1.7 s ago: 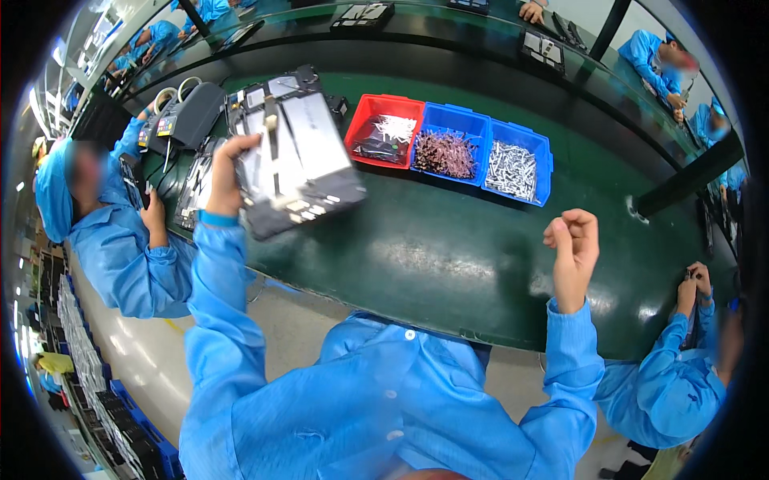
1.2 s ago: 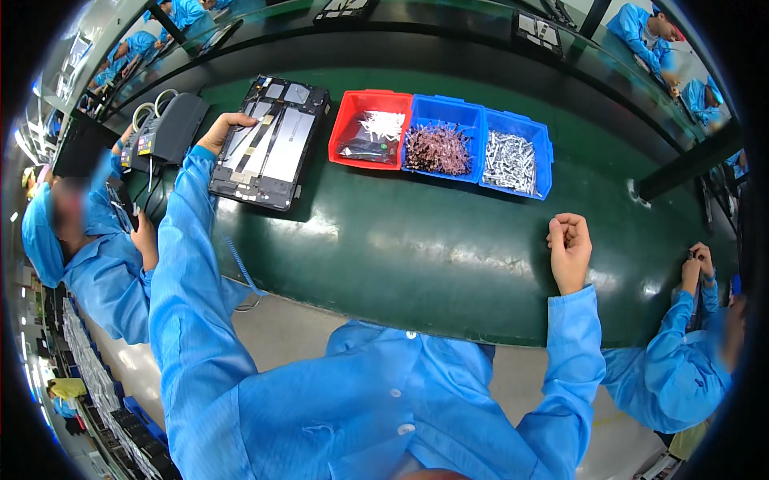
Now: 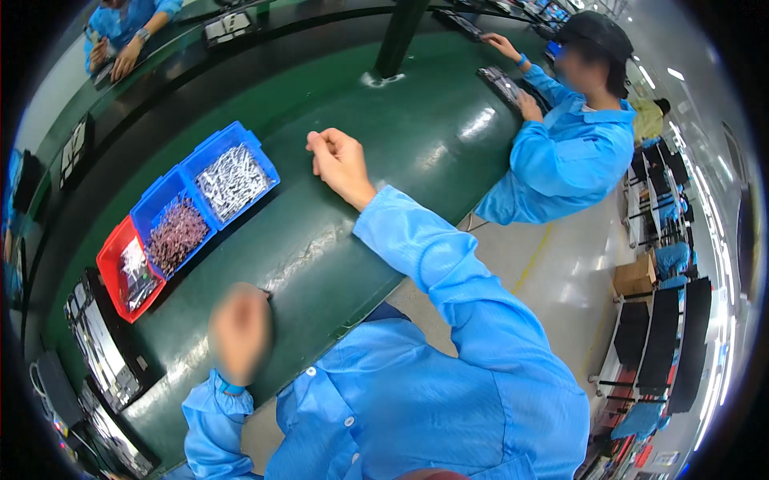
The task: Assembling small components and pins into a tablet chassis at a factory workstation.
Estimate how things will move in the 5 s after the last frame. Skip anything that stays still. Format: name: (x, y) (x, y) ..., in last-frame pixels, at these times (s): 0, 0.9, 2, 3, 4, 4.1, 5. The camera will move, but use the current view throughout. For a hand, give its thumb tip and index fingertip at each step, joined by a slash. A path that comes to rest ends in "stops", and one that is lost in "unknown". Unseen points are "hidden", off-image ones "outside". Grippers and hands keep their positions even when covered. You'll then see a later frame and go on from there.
left hand: (258, 293)/(261, 300) (260, 318)/(263, 318) (274, 321)/(273, 317) (235, 318)/(235, 313) (246, 325)/(247, 319) (249, 321)/(250, 314) (253, 314)/(252, 310)
right hand: (309, 137)/(309, 152) (299, 120)/(298, 136) (307, 116)/(309, 130) (302, 107)/(298, 124) (297, 113)/(297, 132) (301, 112)/(299, 129) (308, 112)/(307, 131)

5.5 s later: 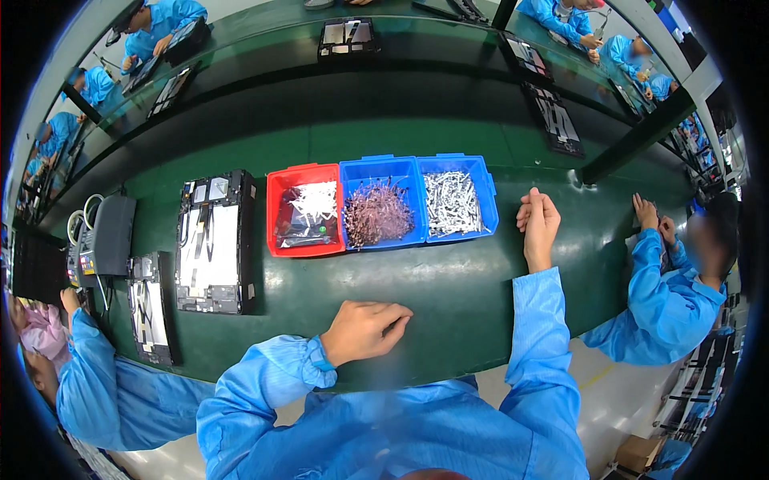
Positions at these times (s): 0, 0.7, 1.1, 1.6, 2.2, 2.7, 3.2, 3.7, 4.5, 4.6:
black tablet chassis with silver interior: (553, 118) (553, 118) (553, 118) (553, 118) (553, 118) (512, 107) (523, 174) (483, 327) (440, 324) (440, 325)
left hand: (403, 318)/(407, 315) (401, 325)/(404, 320) (393, 320)/(398, 318) (394, 318)/(397, 317) (392, 319)/(396, 317) (397, 318)/(401, 315) (394, 312)/(396, 308) (417, 323)/(420, 310) (411, 403)/(422, 355) (409, 376)/(411, 332)
right hand: (535, 188)/(524, 201) (526, 187)/(516, 200) (515, 183)/(506, 196) (519, 185)/(508, 199) (529, 184)/(526, 184) (536, 124)/(530, 132) (547, 208)/(541, 230) (503, 392)/(492, 409) (461, 273)/(473, 250) (465, 267)/(474, 250)

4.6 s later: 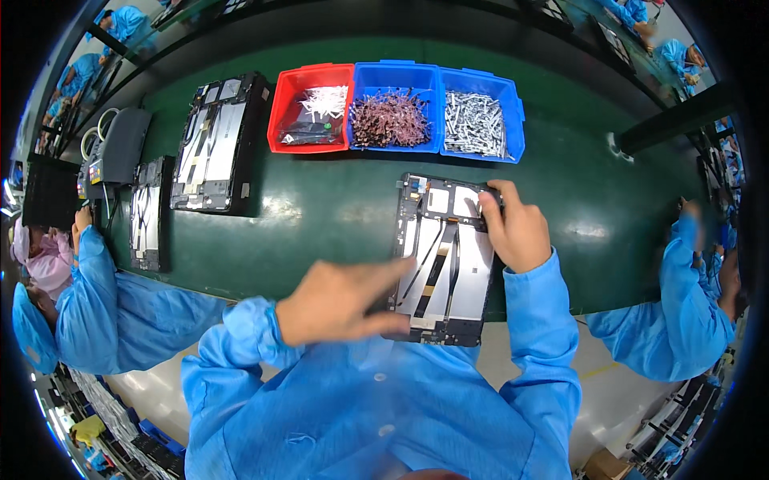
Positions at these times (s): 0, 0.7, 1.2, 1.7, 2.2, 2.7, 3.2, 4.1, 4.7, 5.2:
tiny dark component with pink tab: hidden hidden hidden (354, 123) (394, 222) (401, 250) (402, 259) (407, 229) (401, 229) (399, 229)
left hand: (396, 308)/(407, 255) (350, 134)/(347, 128) (360, 138)/(350, 132) (350, 129)/(348, 124) (382, 227)/(382, 220) (391, 255)/(392, 249) (388, 261)/(392, 249) (388, 225)/(387, 225) (391, 228)/(388, 231) (385, 230)/(384, 230)
right hand: (482, 200)/(495, 185) (534, 185)/(506, 196) (532, 186)/(504, 196) (529, 187)/(505, 195) (500, 190)/(498, 182) (485, 207)/(497, 184) (411, 271)/(413, 261) (421, 234)/(423, 230) (419, 241)/(419, 235) (415, 239)/(418, 235)

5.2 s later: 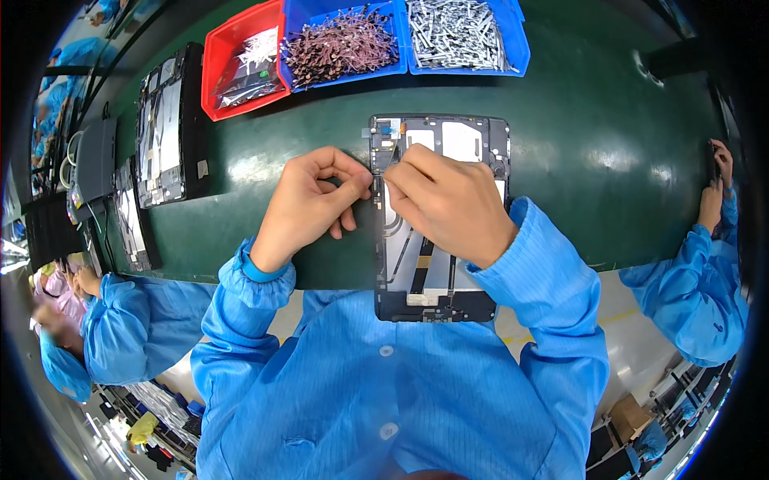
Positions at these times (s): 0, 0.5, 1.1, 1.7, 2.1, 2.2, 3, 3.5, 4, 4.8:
small silver-white strip: hidden hidden hidden hidden hidden hidden (447, 28) (380, 131) (388, 150) (442, 139)
left hand: (361, 181)/(361, 180) (360, 179)/(361, 179) (366, 180)/(364, 181) (384, 172)/(370, 173) (364, 158)/(344, 169) (372, 157)/(352, 168) (378, 151)/(362, 163) (363, 151)/(358, 140) (378, 162)/(377, 145) (232, 77)/(224, 66)
right hand: (398, 188)/(400, 182) (395, 187)/(399, 182) (407, 182)/(413, 180) (421, 103)/(428, 99) (444, 39)/(451, 36) (448, 38)/(456, 36) (447, 32)/(454, 29) (399, 140)/(393, 119) (399, 139)/(395, 142) (443, 145)/(448, 139)

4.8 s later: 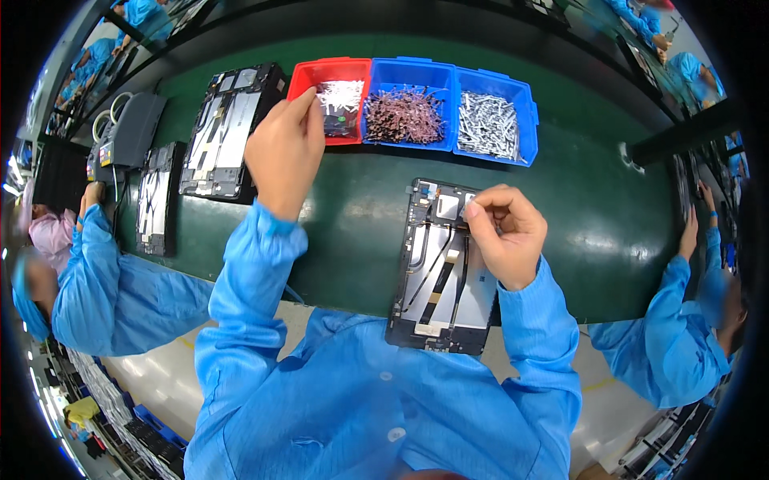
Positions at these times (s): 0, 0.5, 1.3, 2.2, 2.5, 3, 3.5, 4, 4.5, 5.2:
black tablet chassis with silver interior: (446, 266) (452, 275) (409, 207) (402, 209) (404, 208) (406, 207) (409, 206) (418, 207) (329, 215) (241, 132)
small silver-white strip: (470, 204) (487, 244) (459, 313) (432, 320) (436, 317) (438, 314) (440, 311) (450, 297) hidden hidden
left hand: (317, 110)/(312, 98) (439, 284)/(433, 258) (406, 248)/(380, 201) (410, 252)/(374, 203) (410, 254)/(375, 205) (410, 250)/(379, 204) (411, 251)/(385, 213) (418, 254)/(379, 203) (357, 291)/(353, 250) (184, 192)/(195, 182)
right hand: (470, 209)/(474, 205) (483, 253)/(488, 247) (473, 312)/(474, 297) (440, 320)/(447, 314) (444, 316)/(450, 314) (449, 314)/(451, 310) (447, 294)/(448, 288) (445, 323)/(454, 259) (501, 253)/(497, 186) (438, 224)/(416, 200)

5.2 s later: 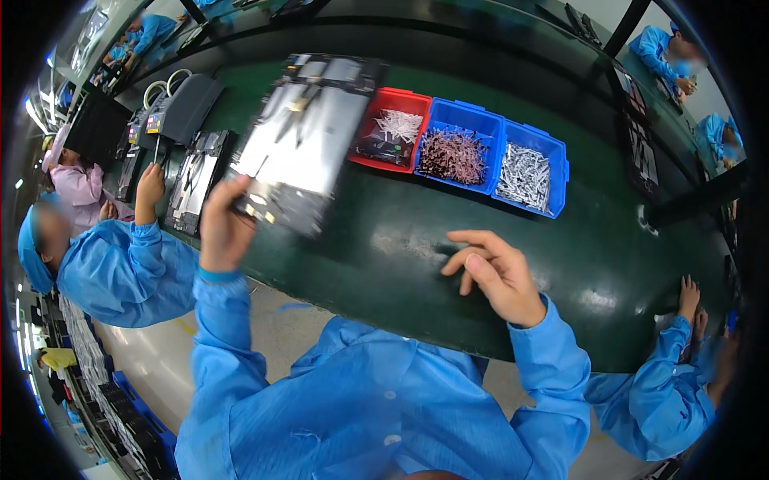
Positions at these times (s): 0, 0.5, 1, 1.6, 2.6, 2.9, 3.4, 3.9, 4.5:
black tablet chassis with silver interior: (303, 139) (276, 127) (271, 131) (268, 131) (287, 127) stops
black tablet chassis with silver interior: (639, 156) (639, 156) (639, 156) (624, 137) (565, 303) (509, 323) (489, 305) (481, 308) (483, 308)
tiny dark component with pink tab: hidden hidden hidden hidden hidden (446, 116) (424, 110) (466, 282) (449, 282)
left hand: (238, 179)/(251, 173) (223, 150)/(231, 149) (230, 164)/(221, 151) (224, 189)/(215, 165) (458, 146)/(454, 137) (441, 118)/(438, 114) (419, 118)/(422, 114) (457, 285)/(463, 281) (441, 282)/(447, 275)
right hand: (470, 257)/(453, 234) (495, 259)/(489, 251) (536, 251)/(533, 254) (634, 160)/(626, 166) (562, 368)/(543, 372) (497, 389)/(484, 385) (547, 344)/(553, 331) (522, 254)/(530, 245) (447, 301)/(454, 276)

